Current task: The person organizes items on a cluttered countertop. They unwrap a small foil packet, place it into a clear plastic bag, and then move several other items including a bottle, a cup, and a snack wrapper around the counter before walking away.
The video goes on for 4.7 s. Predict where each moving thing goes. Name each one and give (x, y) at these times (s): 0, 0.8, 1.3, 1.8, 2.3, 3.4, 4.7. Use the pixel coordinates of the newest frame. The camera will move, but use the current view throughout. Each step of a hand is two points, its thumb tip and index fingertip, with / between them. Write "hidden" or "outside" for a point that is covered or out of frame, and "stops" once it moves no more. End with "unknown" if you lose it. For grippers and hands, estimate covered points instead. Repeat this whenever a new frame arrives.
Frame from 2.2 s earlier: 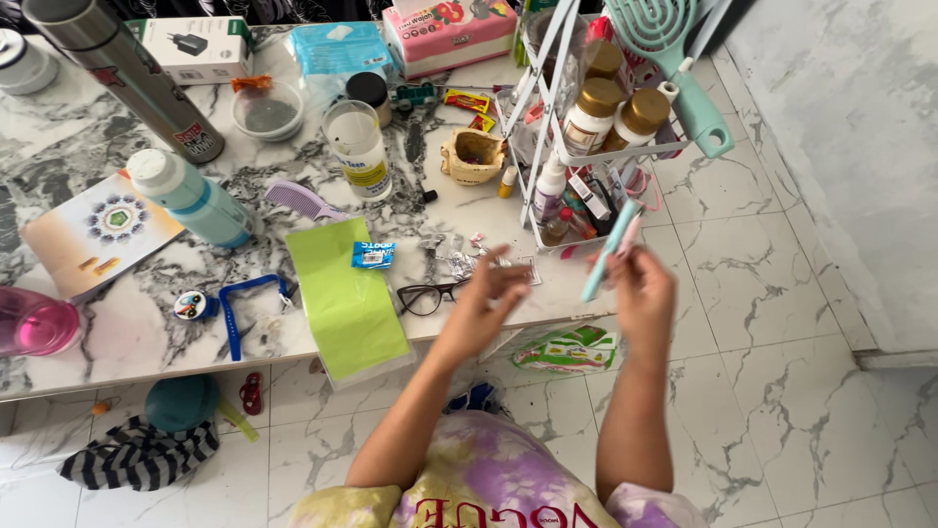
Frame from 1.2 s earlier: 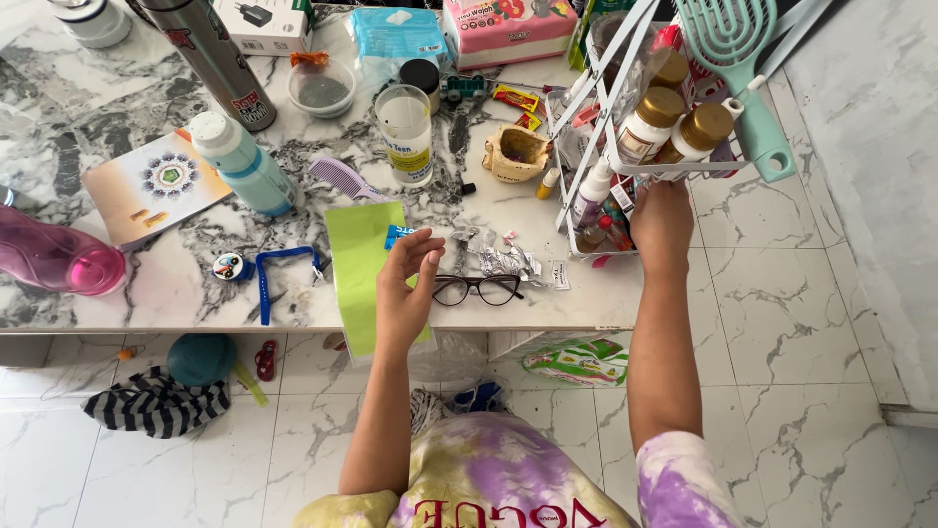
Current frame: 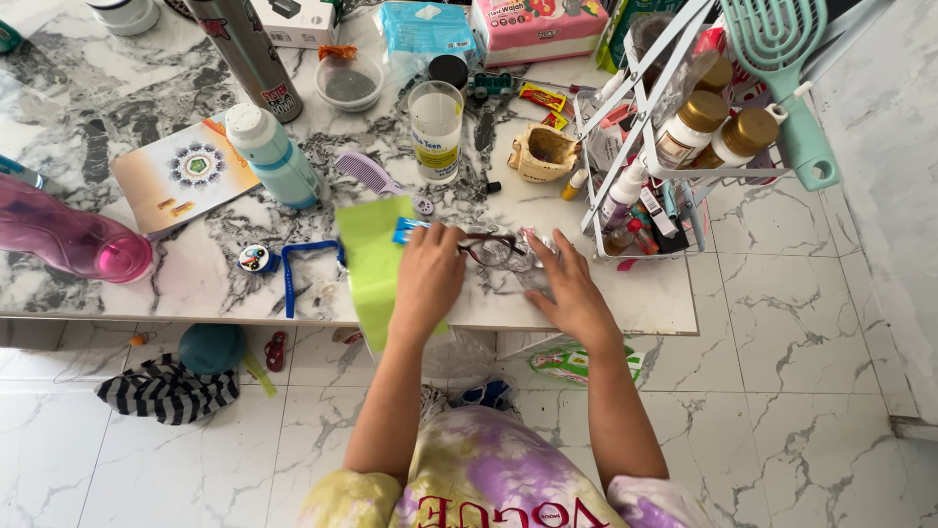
dark-framed eyeglasses: (478, 246) (457, 209) (426, 203) (404, 211) (448, 225) (515, 257) (716, 211)
crumpled silver foil wrappers: (531, 252) (528, 235) hidden hidden hidden (585, 302) (597, 296)
left hand: (459, 259)/(459, 241) (448, 214)/(448, 203) (416, 215)/(413, 203) (396, 225)/(391, 214) (437, 231)/(436, 220) (498, 259)/(502, 249) (587, 298)/(577, 265)
right hand: (526, 293)/(531, 238) (535, 250)/(531, 231) (513, 226)/(527, 219) (465, 245)/(477, 217) (476, 253)/(481, 216) (575, 247)/(569, 266) (725, 228)/(733, 217)

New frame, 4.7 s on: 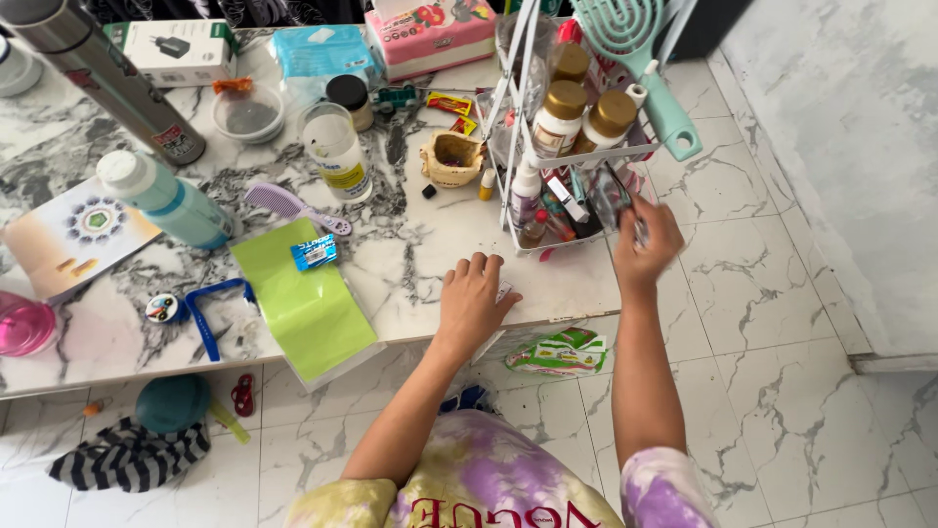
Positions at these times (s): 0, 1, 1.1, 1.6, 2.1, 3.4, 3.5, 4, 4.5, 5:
crumpled silver foil wrappers: (503, 296) (480, 283) (457, 281) hidden hidden hidden hidden (358, 298) (341, 316) hidden
small blue sachet: (314, 252) (314, 252) (314, 252) (304, 259) (329, 248) (351, 296) (348, 297) (320, 293) (311, 305) (329, 288)
clear plastic cup with yellow label: (337, 153) (337, 153) (337, 153) (337, 153) (337, 153) (337, 153) (337, 153) (337, 153) (350, 212) (404, 267)
left hand: (513, 297)/(498, 266) (459, 291)/(454, 277) (441, 301)/(430, 275) (314, 321)/(283, 296) (332, 316)/(300, 290) (374, 280)/(392, 269) (376, 278)/(391, 272) (335, 275)/(339, 275) (323, 290)/(323, 295) (351, 259)/(366, 281)
right hand: (630, 208)/(633, 196) (465, 268)/(464, 287) (453, 258)/(453, 278) (314, 265)/(316, 243) (339, 235)/(334, 223) (368, 299)/(363, 226) (365, 303)/(357, 229) (350, 186)/(389, 134) (343, 242)/(350, 180) (393, 293)/(410, 233)

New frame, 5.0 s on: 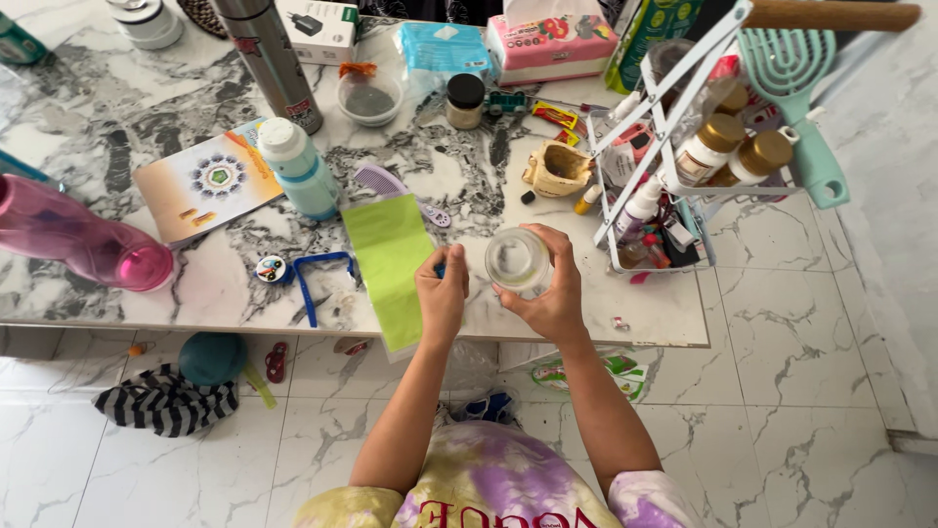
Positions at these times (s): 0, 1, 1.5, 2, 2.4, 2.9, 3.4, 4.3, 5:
crumpled silver foil wrappers: hidden hidden hidden hidden hidden hidden hidden (502, 331) (402, 294)
small blue sachet: (440, 270) (427, 264) (431, 255) (477, 261) (486, 259) (479, 254) (477, 252) (473, 305) hidden
clear plastic cup with yellow label: (517, 263) (451, 229) (456, 220) (503, 230) (511, 223) (496, 214) (488, 213) (497, 212) (497, 212)
beige ceramic pot: (560, 169) (555, 167) (557, 185) (683, 305) (684, 293) stops
yellow and red sachet: (566, 138) (566, 138) (566, 138) (566, 138) (566, 138) (566, 138) (566, 138) (566, 138) (538, 136)
left hand: (458, 246)/(465, 269) (475, 261)/(441, 240) (478, 255)/(443, 229) (514, 266)/(481, 226) (517, 259)/(481, 222) (507, 249)/(463, 218) (509, 248)/(461, 217) (479, 277)/(496, 297) (361, 240)/(380, 264)
right hand: (498, 285)/(534, 231) (551, 187)/(558, 161) (551, 211)/(550, 198) (678, 337)/(682, 322) (681, 322)/(684, 307) (670, 324)/(680, 305) (612, 334)/(605, 317) (528, 323)/(516, 314) (549, 143)/(542, 121)

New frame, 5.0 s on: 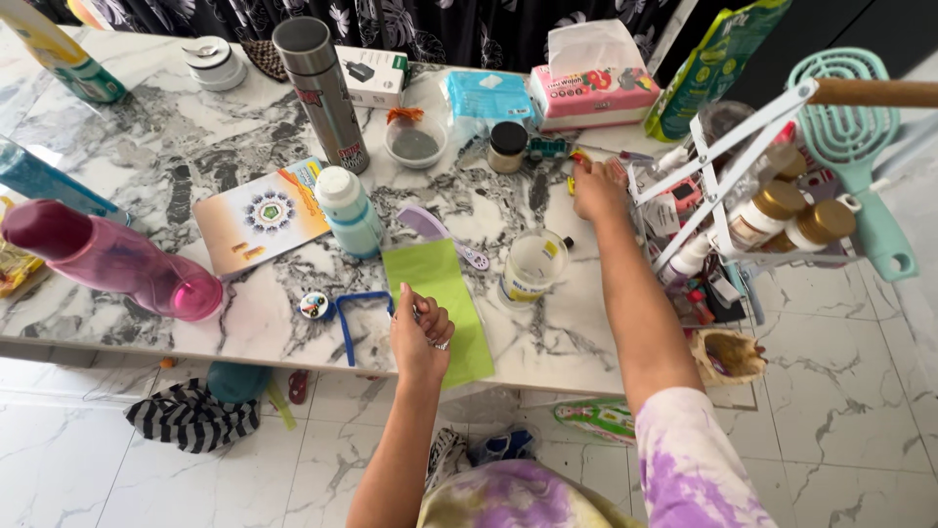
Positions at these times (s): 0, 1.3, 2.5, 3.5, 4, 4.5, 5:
yellow and red sachet: (580, 158) (428, 247) (433, 241) (440, 241) (448, 234) (456, 225) (558, 278)
yellow and red sachet: (573, 183) (429, 255) (442, 268) (448, 269) (455, 265) (462, 257) (539, 303)
left hand: (402, 285)/(419, 309) (399, 233)/(427, 228) (403, 233)/(438, 248) (438, 230)/(437, 253) (449, 225)/(446, 242) (459, 217)/(458, 224) (579, 306)/(569, 263)
right hand: (584, 191)/(577, 169) (436, 256)/(430, 233) (606, 211)/(625, 192) (613, 223)/(621, 218) (592, 136)/(590, 134) (603, 125)/(601, 106) (623, 186)/(626, 176)

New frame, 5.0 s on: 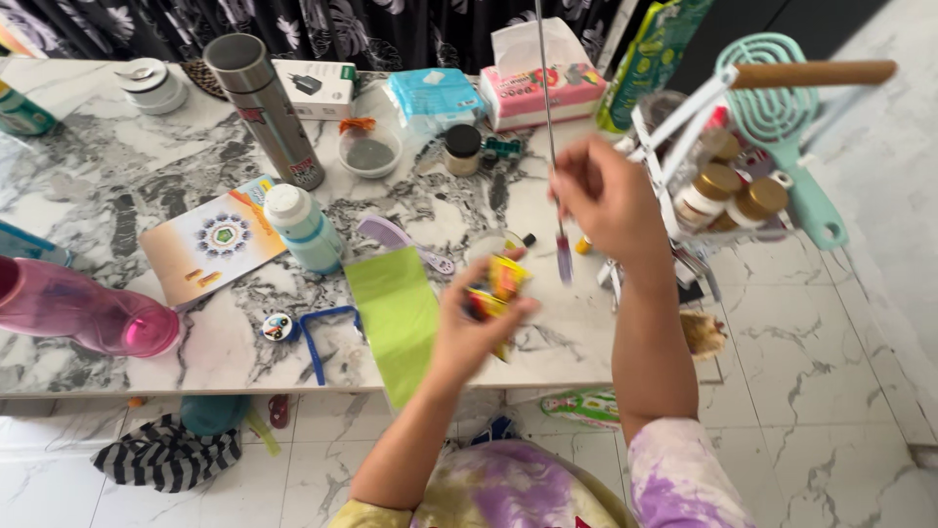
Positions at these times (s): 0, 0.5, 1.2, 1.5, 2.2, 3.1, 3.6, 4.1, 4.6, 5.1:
yellow and red sachet: (506, 279) (615, 347) (593, 330) (570, 325) (403, 270) (409, 213) (403, 214) (400, 216) (390, 226) (396, 293)
yellow and red sachet: (488, 305) (597, 360) (580, 347) (560, 346) (430, 301) (432, 237) (424, 237) (422, 245) (411, 268) (405, 307)
thin metal stick with purple handle: (553, 161) (630, 372) (780, 398) (725, 290) hidden hidden hidden hidden hidden hidden
small teal toy vehicle: (503, 148) (503, 148) (503, 148) (503, 148) (503, 148) (502, 145) (495, 108) (514, 94) (440, 109) (439, 189)
small jar with black lid: (463, 150) (463, 150) (463, 150) (463, 150) (463, 150) (463, 150) (461, 149) (480, 131) (426, 189) (419, 250)
left hand: (528, 304)/(516, 262) (629, 369)/(626, 364) (615, 346)/(610, 346) (594, 341)/(589, 337) (419, 262)/(418, 265) (429, 203)/(429, 203) (421, 208)/(415, 204) (420, 203)/(419, 209) (400, 220)/(408, 217) (377, 259)/(402, 255)
right hand: (560, 181)/(562, 171) (632, 334)/(641, 323) (822, 448)/(825, 448) (736, 318)/(752, 318) (535, 249)/(526, 232) (507, 160)/(509, 128) (462, 135)/(472, 111) (460, 144)/(492, 111) (423, 225)/(422, 150) (398, 289)/(420, 216)

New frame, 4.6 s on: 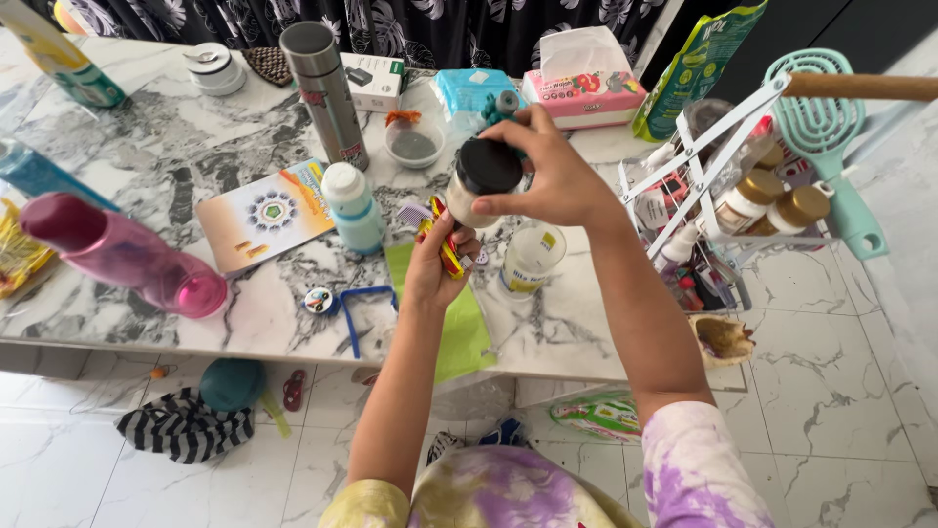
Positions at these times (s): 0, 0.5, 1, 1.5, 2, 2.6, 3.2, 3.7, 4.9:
clear plastic cup with yellow label: (532, 257) (532, 257) (532, 257) (545, 271) (692, 345) (920, 344) (868, 304) (880, 278) (848, 116)
yellow and red sachet: (435, 217) (434, 283) (425, 291) (440, 309) (555, 318) (733, 313) (736, 288) (747, 263) (722, 111)
yellow and red sachet: (451, 260) (441, 296) (433, 307) (449, 323) (560, 332) (735, 324) (738, 298) (751, 273) (729, 120)
small teal toy vehicle: (501, 107) (489, 189) (615, 220) (595, 254) (769, 331) outside outside outside (904, 86)
small jar with black lid: (482, 180) (462, 246) (449, 260) (467, 277) (608, 293) (795, 292) (788, 263) (797, 233) (764, 66)
left hand: (445, 212)/(453, 210) (419, 248)/(443, 246) (411, 264)/(435, 257) (426, 278)/(452, 272) (553, 281)/(581, 286) (739, 279)/(748, 292) (734, 257)/(751, 265) (742, 234)/(758, 239) (711, 87)/(722, 90)
right hand: (477, 214)/(480, 144) (445, 273)/(470, 207) (525, 280)/(583, 205) (520, 282)/(570, 247) (666, 354)/(714, 322) (891, 345)/(937, 335) (846, 314)/(885, 298) (861, 286)/(891, 268) (837, 125)/(855, 105)

